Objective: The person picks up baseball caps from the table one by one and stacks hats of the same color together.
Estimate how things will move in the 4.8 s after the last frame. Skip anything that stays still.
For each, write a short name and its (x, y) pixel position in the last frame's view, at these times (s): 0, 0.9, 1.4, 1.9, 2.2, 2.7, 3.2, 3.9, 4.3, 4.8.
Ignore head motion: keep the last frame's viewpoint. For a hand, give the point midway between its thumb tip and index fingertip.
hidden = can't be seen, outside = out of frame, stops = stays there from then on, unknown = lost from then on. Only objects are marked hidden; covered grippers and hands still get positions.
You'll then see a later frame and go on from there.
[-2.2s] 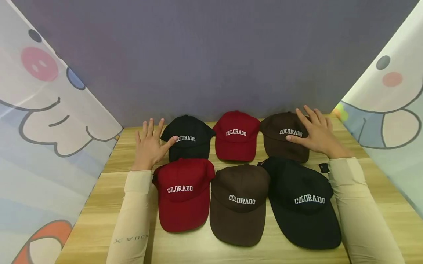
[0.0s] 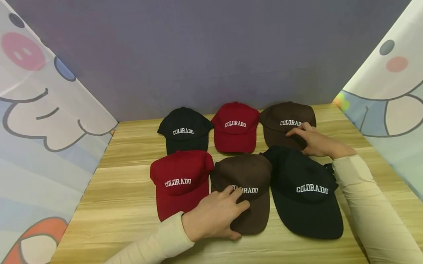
brown Colorado baseball cap: (287, 126) (287, 124) (286, 122) (286, 116) (287, 115) (290, 114) (292, 114) (295, 109) (297, 106) (297, 103)
right hand: (298, 145) (297, 141) (300, 134) (303, 123) (307, 122) (318, 118) (323, 115) (329, 105) (334, 102) (336, 100)

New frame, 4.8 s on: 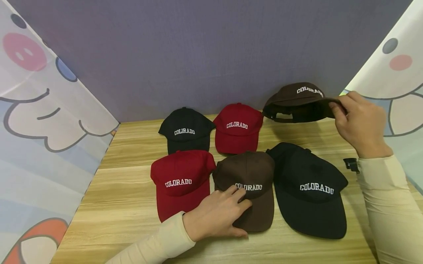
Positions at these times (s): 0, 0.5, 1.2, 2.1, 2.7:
left hand: (249, 225) (249, 224) (249, 222) (249, 219) (246, 215)

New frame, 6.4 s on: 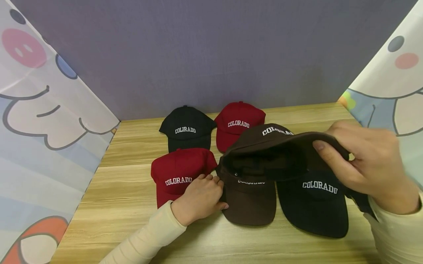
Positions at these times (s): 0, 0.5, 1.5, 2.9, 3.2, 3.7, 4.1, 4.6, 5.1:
brown Colorado baseball cap: hidden (264, 154) (254, 158) (249, 166) (249, 168) (248, 172) (250, 176) (250, 178) (249, 181)
left hand: (222, 202) (222, 201) (222, 201) (224, 198) (222, 200) (215, 192) (221, 189) (228, 192) (229, 196)

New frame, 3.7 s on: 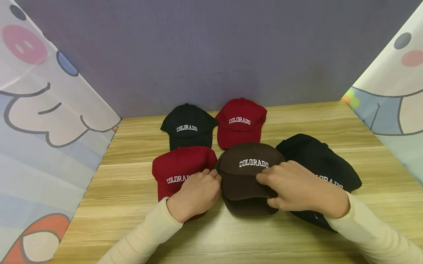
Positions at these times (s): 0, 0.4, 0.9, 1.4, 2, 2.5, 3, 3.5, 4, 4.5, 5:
brown Colorado baseball cap: (250, 171) (251, 174) (251, 177) stops
left hand: (216, 190) (222, 188) (230, 191) (230, 195) (229, 194) (227, 191) (215, 176) (201, 164) (181, 159) (164, 164) (155, 171)
right hand: (271, 198) (264, 199) (261, 205) (260, 211) (260, 212) (266, 197) (298, 162) (311, 147) (311, 146) (306, 148) (303, 151)

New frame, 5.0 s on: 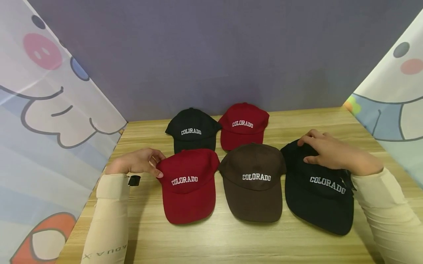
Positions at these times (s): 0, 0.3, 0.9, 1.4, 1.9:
right hand: (305, 154) (307, 152) (309, 148) (287, 134) (264, 130)

